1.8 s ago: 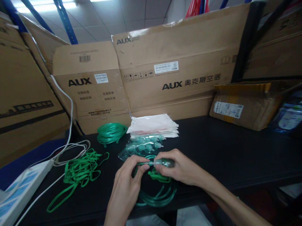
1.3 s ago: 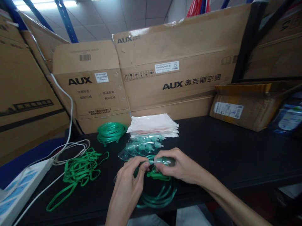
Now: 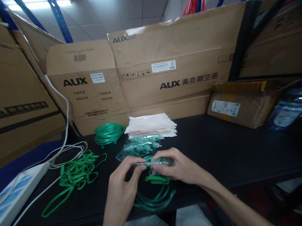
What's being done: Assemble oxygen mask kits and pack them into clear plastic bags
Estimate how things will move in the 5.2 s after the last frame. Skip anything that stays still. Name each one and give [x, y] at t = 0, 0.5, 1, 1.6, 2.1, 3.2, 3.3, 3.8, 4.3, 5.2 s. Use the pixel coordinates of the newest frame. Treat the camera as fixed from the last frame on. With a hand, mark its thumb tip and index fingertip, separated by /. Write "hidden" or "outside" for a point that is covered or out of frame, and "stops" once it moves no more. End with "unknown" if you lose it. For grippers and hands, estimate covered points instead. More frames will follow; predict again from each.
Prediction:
left hand: [142, 165]/[144, 166] [144, 166]/[146, 176] [143, 162]/[142, 178] [145, 165]/[145, 176] [145, 167]/[148, 166] [148, 168]/[150, 175] [147, 167]/[149, 175] [146, 166]/[145, 180] [145, 168]/[148, 173] [143, 168]/[148, 166]
right hand: [152, 167]/[152, 172] [154, 172]/[154, 176] [154, 171]/[152, 173] [154, 172]/[153, 176] [153, 169]/[154, 174] [152, 172]/[151, 176] [152, 172]/[151, 176] [152, 174]/[154, 174] [150, 169]/[155, 174] [150, 166]/[156, 171]

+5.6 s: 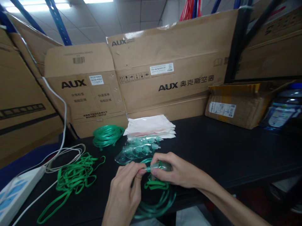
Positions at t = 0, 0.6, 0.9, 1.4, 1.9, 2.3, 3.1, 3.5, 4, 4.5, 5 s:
oxygen mask with green strap: [161, 168] [165, 163] [168, 162] [167, 168] [168, 178] [173, 171] [188, 159] [198, 149] stops
coiled green oxygen tube: [153, 192] [151, 189] [152, 189] [155, 183] [154, 186] [158, 183] [173, 177] [185, 162] [186, 161] [185, 161] [186, 164]
left hand: [141, 170]/[147, 173] [132, 170]/[134, 165] [135, 178]/[133, 166] [134, 173]/[136, 174] [134, 180]/[140, 176] [141, 163]/[141, 158] [158, 150]/[155, 146] [178, 122]/[171, 121] [175, 126]/[171, 122] [176, 125]/[173, 121] [163, 131]/[170, 128]
right hand: [150, 173]/[154, 175] [152, 170]/[154, 169] [157, 165]/[158, 159] [158, 163]/[166, 157] [164, 185]/[160, 159] [159, 188]/[157, 156] [187, 161]/[172, 148] [196, 148]/[187, 139] [196, 148]/[186, 141] [197, 148]/[187, 141] [198, 149]/[187, 141]

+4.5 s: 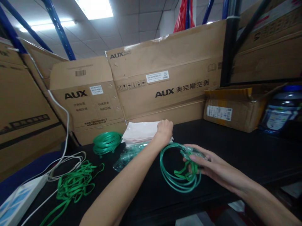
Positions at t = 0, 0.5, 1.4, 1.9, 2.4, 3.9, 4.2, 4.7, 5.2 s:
oxygen mask with green strap: [193, 156] [194, 156] [194, 154] [198, 148] [193, 142] [174, 140] [175, 142] [171, 148] [176, 150]
coiled green oxygen tube: [180, 168] [180, 171] [181, 168] [182, 152] [177, 143] [160, 139] [163, 141] [153, 142] [156, 145]
clear plastic bag with white backing: [146, 131] [149, 131] [155, 132] [152, 132] [147, 135] [139, 138] [138, 140] [138, 138] [147, 142]
left hand: [173, 131]/[170, 126] [159, 138]/[166, 135] [160, 142]/[164, 140] [163, 140]/[166, 140] [168, 143]/[171, 142] [161, 140]/[161, 131] [161, 136]/[164, 131] [169, 140]/[171, 138] [175, 146]/[178, 142]
right hand: [190, 155]/[183, 147] [192, 156]/[182, 147] [195, 154]/[185, 145] [195, 144]/[191, 139] [192, 135]/[189, 133] [174, 139]/[174, 133] [173, 141]/[173, 135] [171, 147]/[166, 134] [172, 145]/[166, 138]

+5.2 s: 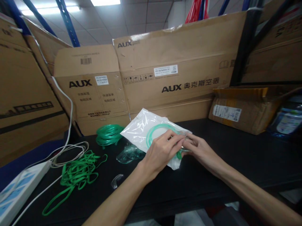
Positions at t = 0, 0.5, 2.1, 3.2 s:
oxygen mask with green strap: [183, 146] [184, 139] [166, 134] [216, 124]
coiled green oxygen tube: [163, 140] [167, 139] [151, 139] [204, 119]
clear plastic bag with white backing: [155, 135] [148, 135] [146, 143] [214, 124]
left hand: [184, 142]/[186, 138] [175, 133]/[177, 129] [184, 145]/[189, 142] [201, 167]/[202, 163]
right hand: [180, 140]/[173, 133] [183, 134]/[177, 133] [165, 138]/[166, 134] [211, 115]/[208, 115]

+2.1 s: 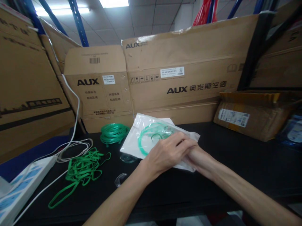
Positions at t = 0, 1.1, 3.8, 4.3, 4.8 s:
oxygen mask with green strap: [171, 135] [222, 128] [218, 128] stops
coiled green oxygen tube: [156, 140] [209, 122] [212, 127] stops
clear plastic bag with white backing: [159, 142] [223, 128] [234, 133] stops
left hand: [190, 147]/[196, 145] [207, 171]/[209, 167] unknown
right hand: [170, 139]/[171, 135] [217, 119]/[214, 118] unknown

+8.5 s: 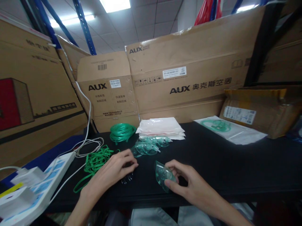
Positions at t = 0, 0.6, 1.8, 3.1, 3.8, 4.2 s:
strapless clear green oxygen mask: [166, 176] [169, 167] [172, 169] [170, 168] [172, 163] [172, 165]
metal nose clip: [133, 163] [156, 160] [160, 164] [160, 164] [161, 155] [164, 158]
left hand: [137, 164]/[136, 168] [156, 157]/[157, 160] [162, 165]/[163, 164] [159, 163]/[163, 162] [160, 151]/[162, 162] [163, 157]/[164, 161]
right hand: [165, 182]/[163, 175] [168, 171]/[167, 167] [167, 167]/[162, 165] [169, 169]/[162, 165] [168, 169]/[166, 162] [172, 164]/[167, 158]

